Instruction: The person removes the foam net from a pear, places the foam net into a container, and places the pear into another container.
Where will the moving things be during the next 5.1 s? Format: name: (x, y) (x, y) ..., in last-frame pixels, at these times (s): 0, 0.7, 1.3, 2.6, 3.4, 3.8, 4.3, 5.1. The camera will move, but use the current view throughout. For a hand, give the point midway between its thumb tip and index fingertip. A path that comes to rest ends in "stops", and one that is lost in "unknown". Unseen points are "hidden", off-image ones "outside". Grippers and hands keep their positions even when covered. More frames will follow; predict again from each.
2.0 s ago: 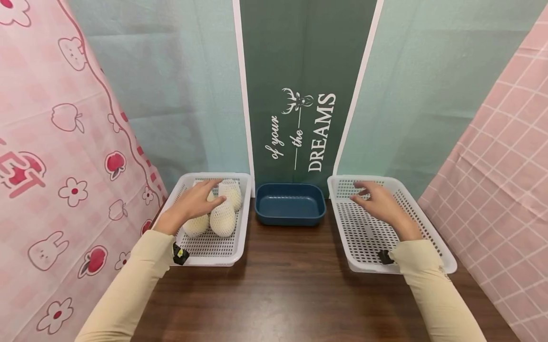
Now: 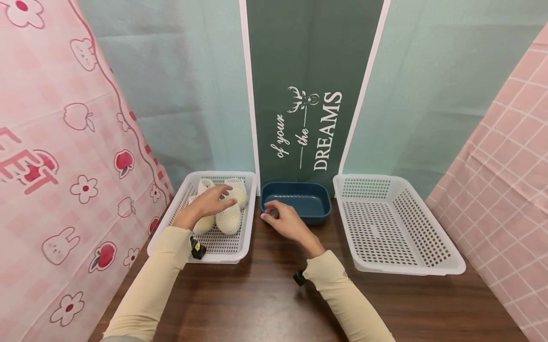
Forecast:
yellow pear: (229, 219) (229, 219) (228, 220) (231, 221) (232, 213) (233, 211) (235, 208) (241, 203)
white foam net: (229, 218) (229, 218) (229, 218) (232, 218) (233, 210) (234, 208) (235, 204) (241, 199)
left hand: (238, 195) (240, 206) (237, 211) (238, 213) (237, 205) (238, 200) (240, 200) (246, 194)
right hand: (267, 212) (256, 222) (255, 223) (254, 222) (255, 223) (254, 223) (255, 222) (258, 213)

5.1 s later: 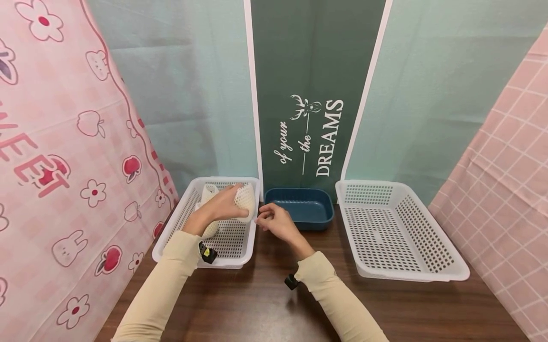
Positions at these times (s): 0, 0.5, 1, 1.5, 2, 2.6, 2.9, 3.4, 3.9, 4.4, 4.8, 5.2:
yellow pear: (245, 207) (252, 202) (256, 201) (262, 201) (269, 199) (279, 202) (285, 203) (293, 201) stops
white foam net: (245, 203) (252, 199) (256, 199) (262, 197) (268, 196) (278, 199) (285, 199) (293, 198) (296, 197) stops
left hand: (249, 198) (258, 199) (263, 200) (269, 197) (275, 194) (283, 198) (286, 200) (291, 204) stops
right hand: (262, 217) (262, 207) (263, 205) (270, 204) (278, 204) (290, 206) (295, 207) (304, 205) (308, 204) stops

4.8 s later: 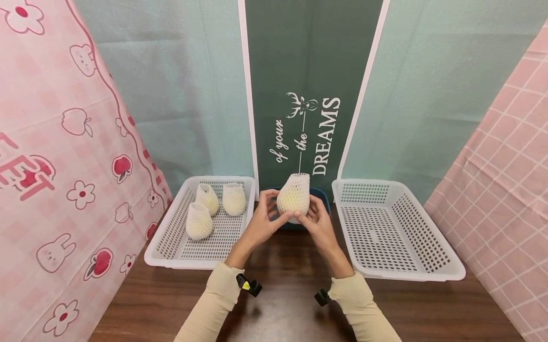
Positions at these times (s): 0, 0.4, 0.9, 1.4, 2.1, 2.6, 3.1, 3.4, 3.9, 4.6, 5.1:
yellow pear: (293, 200) (292, 201) (290, 202) (288, 201) (285, 202) (283, 205) (282, 207) (283, 207) (283, 206) (287, 206) (290, 206)
white foam net: (294, 197) (294, 197) (292, 197) (291, 198) (289, 199) (289, 204) (288, 207) stops
right hand: (306, 204) (305, 205) (303, 206) (301, 207) (303, 205) (320, 192) (316, 198) (315, 203) (310, 205) (308, 207) (303, 208)

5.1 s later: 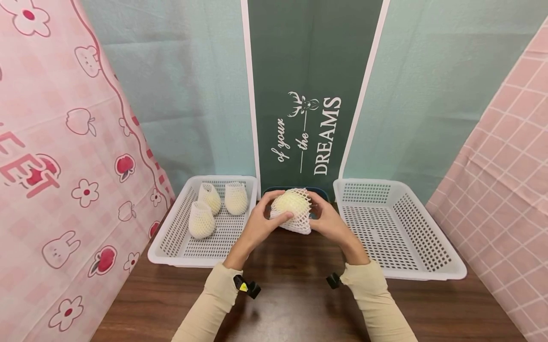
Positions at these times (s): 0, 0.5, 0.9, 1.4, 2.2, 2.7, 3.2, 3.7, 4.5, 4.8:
yellow pear: (291, 205) (293, 206) (295, 204) (298, 201) (300, 200) (303, 199) (306, 198) (311, 197) (319, 194) (322, 194)
left hand: (294, 204) (292, 205) (288, 203) (289, 201) (286, 204) (282, 201) (280, 198) stops
right hand: (304, 207) (305, 207) (308, 206) (310, 202) (312, 202) (318, 200) (318, 198) (320, 197) (325, 194) (330, 193)

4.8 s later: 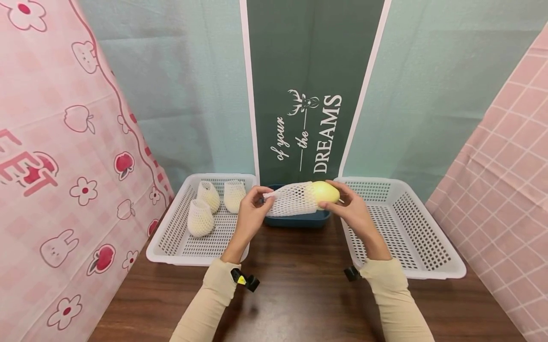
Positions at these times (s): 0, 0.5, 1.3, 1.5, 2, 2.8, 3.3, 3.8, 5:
yellow pear: (322, 194) (328, 193) (336, 191) (339, 190) (342, 189) (349, 191) (353, 192) (356, 193) (356, 197)
white foam net: (294, 199) (293, 200) (297, 201) (298, 201) (301, 203) (303, 200) (304, 199) (307, 197) (312, 198)
left hand: (278, 195) (278, 195) (284, 196) (286, 197) (289, 198) (291, 195) (294, 193) (298, 191) (302, 191)
right hand: (330, 193) (336, 190) (346, 188) (348, 187) (352, 186) (357, 187) (361, 188) (363, 190) (363, 195)

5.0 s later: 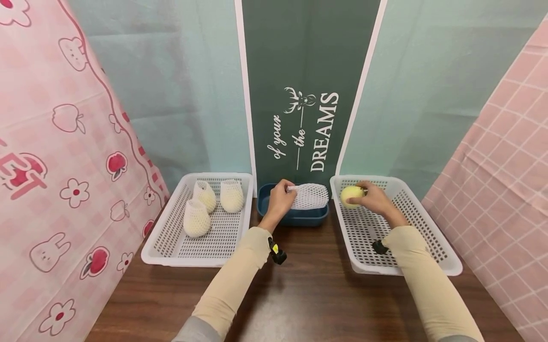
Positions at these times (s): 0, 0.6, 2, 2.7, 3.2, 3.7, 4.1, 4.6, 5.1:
yellow pear: (353, 196) (351, 197) (350, 204) stops
white foam net: (309, 197) (307, 199) (305, 207) stops
left hand: (300, 190) (299, 193) (296, 203) (297, 204) (296, 201) (298, 199) (299, 195) stops
right hand: (360, 193) (358, 194) (354, 202) (355, 202) (357, 198) (359, 197) (357, 197) (349, 199) (341, 200)

